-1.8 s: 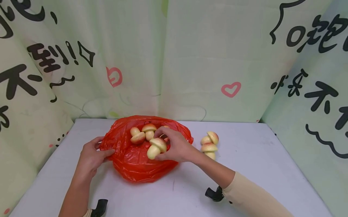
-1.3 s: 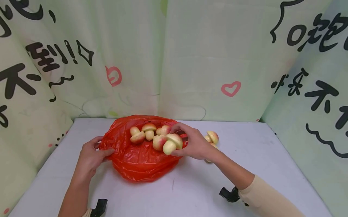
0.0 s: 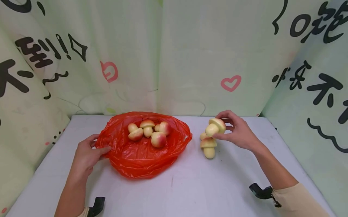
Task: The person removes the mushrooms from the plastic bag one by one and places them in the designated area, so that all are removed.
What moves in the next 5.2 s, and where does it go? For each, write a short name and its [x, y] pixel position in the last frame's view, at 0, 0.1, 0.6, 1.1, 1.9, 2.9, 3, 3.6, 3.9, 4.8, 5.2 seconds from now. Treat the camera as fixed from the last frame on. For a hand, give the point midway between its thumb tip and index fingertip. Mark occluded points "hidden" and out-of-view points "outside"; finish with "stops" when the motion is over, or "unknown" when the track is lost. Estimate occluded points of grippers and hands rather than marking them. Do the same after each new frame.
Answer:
toy mushroom with red and cream cap: [215, 127] [217, 127] [227, 126] [228, 132] [224, 137] stops
right hand: [218, 126] [220, 127] [229, 126] [231, 132] [227, 136] [226, 136] [226, 135] [226, 132] [223, 129] [208, 124] [197, 125]

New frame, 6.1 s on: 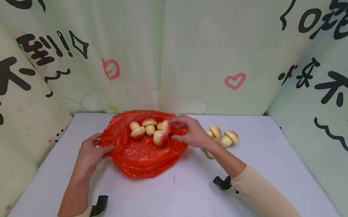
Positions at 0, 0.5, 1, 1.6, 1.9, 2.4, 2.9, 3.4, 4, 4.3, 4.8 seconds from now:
toy mushroom with red and cream cap: [160, 138] [160, 138] [160, 138] [158, 139] [157, 140] [158, 140] [159, 140] [160, 140] [161, 141] [163, 141] [168, 141]
right hand: [175, 130] [167, 133] [162, 135] [160, 140] [160, 141] [160, 141] [161, 141] [162, 141] [165, 143] [166, 143] [171, 142]

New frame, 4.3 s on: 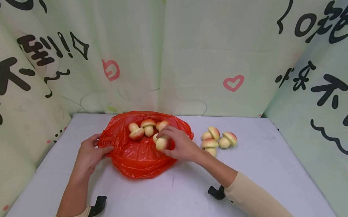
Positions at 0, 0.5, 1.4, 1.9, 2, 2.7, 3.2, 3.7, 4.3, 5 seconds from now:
toy mushroom with red and cream cap: [162, 142] [167, 142] [185, 141] [194, 140] [196, 140] [211, 143] [222, 146] [229, 150] [228, 156] [224, 156]
right hand: [165, 144] [170, 143] [187, 142] [196, 141] [198, 142] [213, 143] [224, 146] [231, 151] [230, 155] [226, 156]

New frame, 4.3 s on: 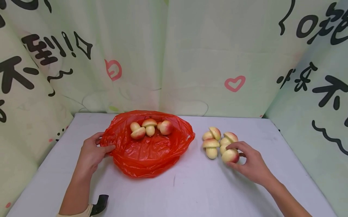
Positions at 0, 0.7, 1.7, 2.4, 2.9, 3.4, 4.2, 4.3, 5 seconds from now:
toy mushroom with red and cream cap: [229, 155] [226, 155] [222, 153] stops
right hand: [231, 156] [227, 156] [226, 154] [225, 150] [216, 143] [200, 136] [175, 125] [173, 125] [164, 124]

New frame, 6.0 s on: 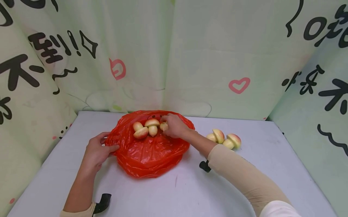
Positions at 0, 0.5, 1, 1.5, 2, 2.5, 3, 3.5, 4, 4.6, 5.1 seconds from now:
toy mushroom with red and cream cap: [164, 127] [164, 127] [166, 128] [171, 125] [185, 124] [194, 127] [201, 134] [206, 146] [208, 159] [208, 165] [209, 166]
right hand: [167, 127] [168, 128] [169, 128] [174, 127] [186, 125] [195, 129] [202, 136] [208, 148] [210, 159] [210, 165] [211, 166]

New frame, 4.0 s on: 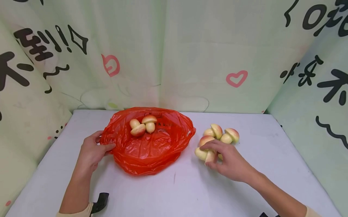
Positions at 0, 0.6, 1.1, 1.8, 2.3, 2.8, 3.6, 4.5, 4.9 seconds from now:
toy mushroom with red and cream cap: [206, 155] [206, 161] [207, 163] stops
right hand: [208, 155] [208, 161] [209, 162] [209, 163] [207, 158] [204, 142] [187, 126] [163, 115] [157, 112]

